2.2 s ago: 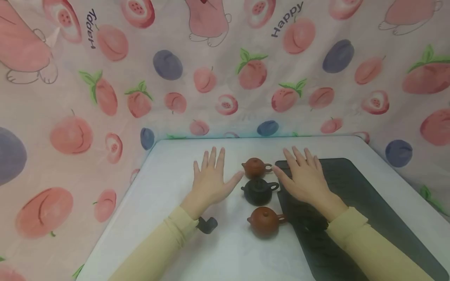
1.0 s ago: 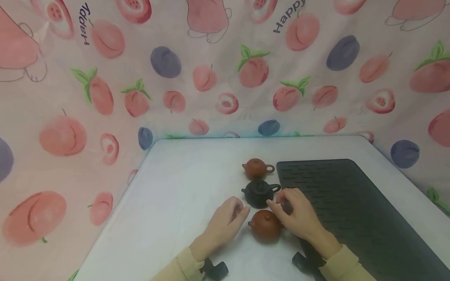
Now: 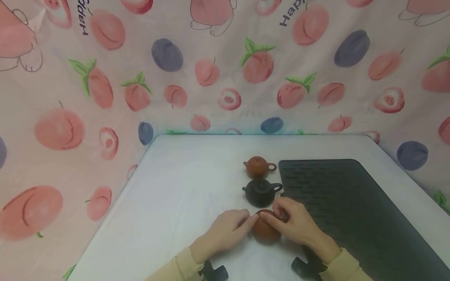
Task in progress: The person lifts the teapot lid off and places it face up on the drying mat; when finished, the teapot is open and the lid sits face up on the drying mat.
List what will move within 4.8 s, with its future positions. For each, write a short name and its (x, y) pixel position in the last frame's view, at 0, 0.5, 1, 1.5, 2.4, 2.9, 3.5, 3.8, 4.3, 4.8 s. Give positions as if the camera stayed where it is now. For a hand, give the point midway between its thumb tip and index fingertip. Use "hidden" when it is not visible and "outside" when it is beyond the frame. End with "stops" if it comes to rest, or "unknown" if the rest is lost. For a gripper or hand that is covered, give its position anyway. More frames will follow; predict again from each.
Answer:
brown clay teapot lid: (266, 217) (266, 216) (266, 216) (268, 215) (276, 205) (288, 194) (299, 194) (316, 188) (381, 190) (384, 199)
right hand: (271, 215) (270, 219) (267, 216) (266, 217) (276, 197) (290, 188) (296, 183) (309, 185) (381, 186) (388, 197)

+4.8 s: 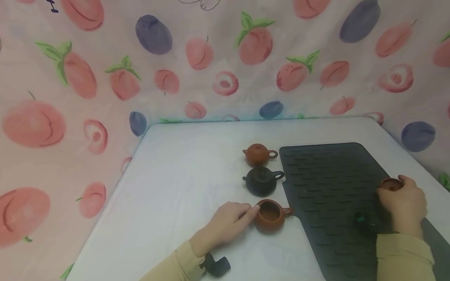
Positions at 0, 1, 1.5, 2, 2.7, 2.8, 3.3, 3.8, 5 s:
left hand: (252, 214) (252, 214) (247, 203) (239, 184) (246, 177) stops
right hand: (394, 183) (401, 174) (362, 158) (311, 150) (271, 162) (269, 164) (263, 170) (261, 173) (262, 174)

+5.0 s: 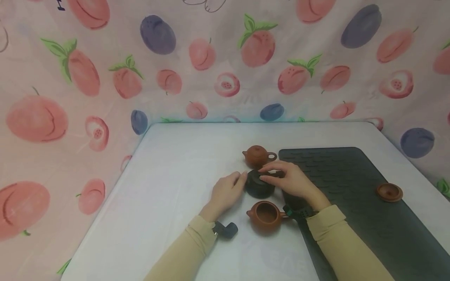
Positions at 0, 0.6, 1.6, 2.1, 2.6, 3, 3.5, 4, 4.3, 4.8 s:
black clay teapot lid: (262, 176) (261, 176) (270, 167) (283, 158) (293, 155) (300, 155) (318, 154) (337, 165) (348, 175) (352, 190)
right hand: (261, 175) (261, 175) (273, 163) (285, 155) (296, 152) (303, 150) (312, 152) (330, 162) (344, 171) (349, 186)

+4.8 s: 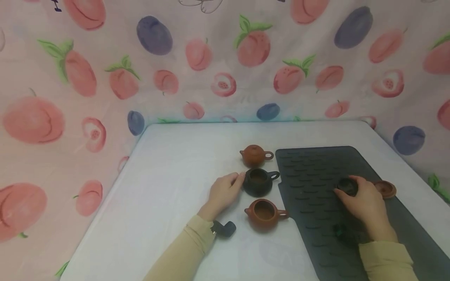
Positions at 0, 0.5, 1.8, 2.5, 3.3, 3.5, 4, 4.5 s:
left hand: (241, 180) (242, 181) (241, 180) (239, 179) (238, 162) (239, 154) (243, 155) (244, 153)
right hand: (344, 183) (345, 183) (343, 179) (343, 178) (285, 160) (265, 151) (254, 148) (255, 149)

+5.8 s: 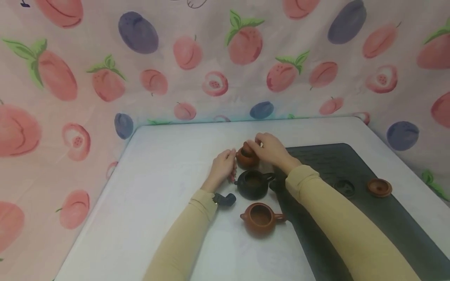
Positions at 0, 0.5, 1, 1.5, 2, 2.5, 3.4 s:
brown clay teapot lid: (248, 148) (256, 144) (274, 142) (290, 155) (313, 166) (309, 183) (313, 185)
right hand: (254, 145) (259, 141) (275, 136) (289, 147) (302, 167) (303, 183) (303, 188)

